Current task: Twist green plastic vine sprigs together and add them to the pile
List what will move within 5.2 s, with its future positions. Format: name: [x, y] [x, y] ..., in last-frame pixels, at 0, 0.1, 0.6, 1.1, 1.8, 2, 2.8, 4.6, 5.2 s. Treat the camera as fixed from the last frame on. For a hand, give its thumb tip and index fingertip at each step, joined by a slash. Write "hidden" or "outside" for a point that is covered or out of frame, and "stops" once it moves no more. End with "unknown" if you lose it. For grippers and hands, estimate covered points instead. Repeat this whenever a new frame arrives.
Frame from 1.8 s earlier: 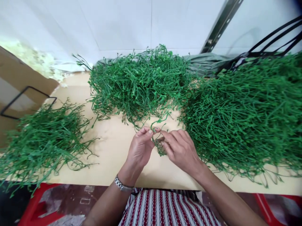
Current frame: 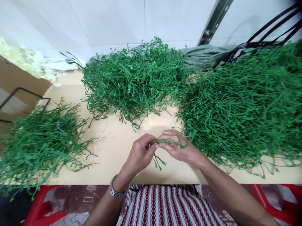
green plastic vine sprig: [159, 147] [159, 147] [158, 172] [158, 143] [149, 145] [151, 141] [144, 136] [105, 88] hidden
left hand: [157, 145]/[158, 146] [157, 147]/[158, 151] [156, 166]/[151, 176] [159, 141]/[158, 144] [154, 137]/[149, 141] [157, 134]/[152, 138] [151, 120]/[146, 128] [113, 111]/[113, 117] unknown
right hand: [159, 143]/[158, 146] [160, 144]/[159, 148] [165, 170]/[171, 177] [150, 151]/[152, 149] [155, 148]/[156, 154] [157, 148]/[157, 154] [158, 150]/[158, 157] [173, 151]/[172, 155] [173, 133]/[171, 137]

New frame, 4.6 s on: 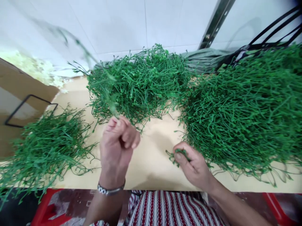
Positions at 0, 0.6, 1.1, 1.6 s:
small folded green vine sprig: [177, 155] [179, 149] [175, 146] [170, 150]
right hand: [176, 157]/[175, 162] [176, 139]/[174, 143] [171, 146]/[169, 139] [168, 151]/[164, 142]

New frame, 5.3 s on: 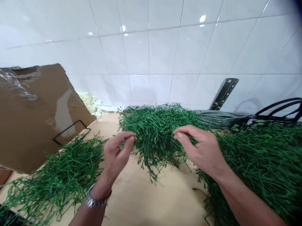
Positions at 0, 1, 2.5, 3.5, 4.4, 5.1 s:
loose clump of green vine sprigs: hidden hidden hidden [156, 180] [180, 202] [150, 188]
left hand: [131, 138]/[133, 137] [168, 162]/[169, 163] [113, 158]/[112, 152] [143, 173]/[148, 167] [113, 205]/[120, 206] [133, 188]/[138, 178]
right hand: [181, 136]/[176, 137] [169, 109]/[169, 105] [159, 172]/[157, 167] [165, 157]/[159, 147] [194, 205]/[190, 189] [151, 196]/[149, 179]

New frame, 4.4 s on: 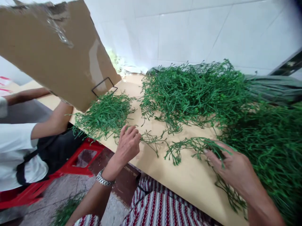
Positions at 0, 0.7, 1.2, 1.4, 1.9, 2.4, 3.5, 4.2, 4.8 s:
loose clump of green vine sprigs: [193, 148] [169, 132] [178, 131] [179, 128] hidden hidden hidden hidden hidden
branched green plastic vine sprig: hidden hidden hidden hidden [168, 139] [141, 113] hidden [160, 142] [175, 153]
tangled green plastic vine sprig: hidden hidden hidden hidden hidden hidden [152, 140] [201, 152] [202, 163]
left hand: [138, 137]/[143, 139] [155, 128]/[161, 121] [123, 134]/[128, 128] [131, 136]/[137, 129] [163, 136]/[170, 133] [135, 112]/[133, 102] unknown
right hand: [207, 151]/[206, 142] [169, 138]/[168, 126] [177, 118]/[180, 121] [177, 118]/[178, 122] [172, 141]/[168, 138] [176, 131]/[176, 127] [176, 128]/[170, 124] [222, 162]/[213, 158] [220, 174]/[208, 162]

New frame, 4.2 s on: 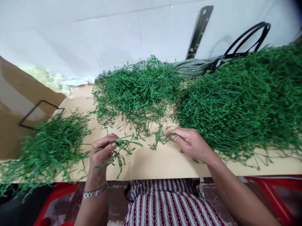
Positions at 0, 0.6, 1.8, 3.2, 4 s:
branched green plastic vine sprig: [119, 148] [131, 151] stops
tangled green plastic vine sprig: [159, 137] [163, 145] [164, 144] [167, 145] [164, 163]
left hand: [116, 146]/[119, 143] [130, 146]/[136, 140] [160, 148]/[160, 152] [168, 150]/[165, 152] [165, 162]/[159, 167]
right hand: [171, 137]/[166, 138] [174, 147]/[163, 143] [169, 152]/[163, 147] [170, 150]/[165, 149] [179, 168]/[184, 176]

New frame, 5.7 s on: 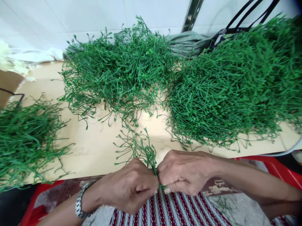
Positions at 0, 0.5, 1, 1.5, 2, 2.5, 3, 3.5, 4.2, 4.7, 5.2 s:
tangled green plastic vine sprig: [153, 164] [142, 145] [143, 142] [145, 143] [147, 143] [150, 145] [148, 153] [151, 151] [141, 146] [144, 155] [154, 148]
left hand: [149, 189]/[143, 201] [142, 144]/[138, 149] [144, 142]/[142, 143] [146, 151]/[143, 152] [148, 155]/[147, 154] [147, 155]/[150, 161] [145, 170]/[146, 179] [144, 171]/[142, 180] [143, 145]/[141, 153] [141, 140]/[137, 150] [150, 142]/[150, 149]
right hand: [165, 189]/[181, 185] [161, 147]/[162, 153] [145, 152]/[143, 145] [147, 153]/[146, 151] [149, 154]/[149, 153] [153, 155]/[153, 157] [165, 165]/[159, 172] [170, 162]/[168, 171] [148, 153]/[147, 154] [149, 164]/[149, 171] [177, 133]/[170, 134]

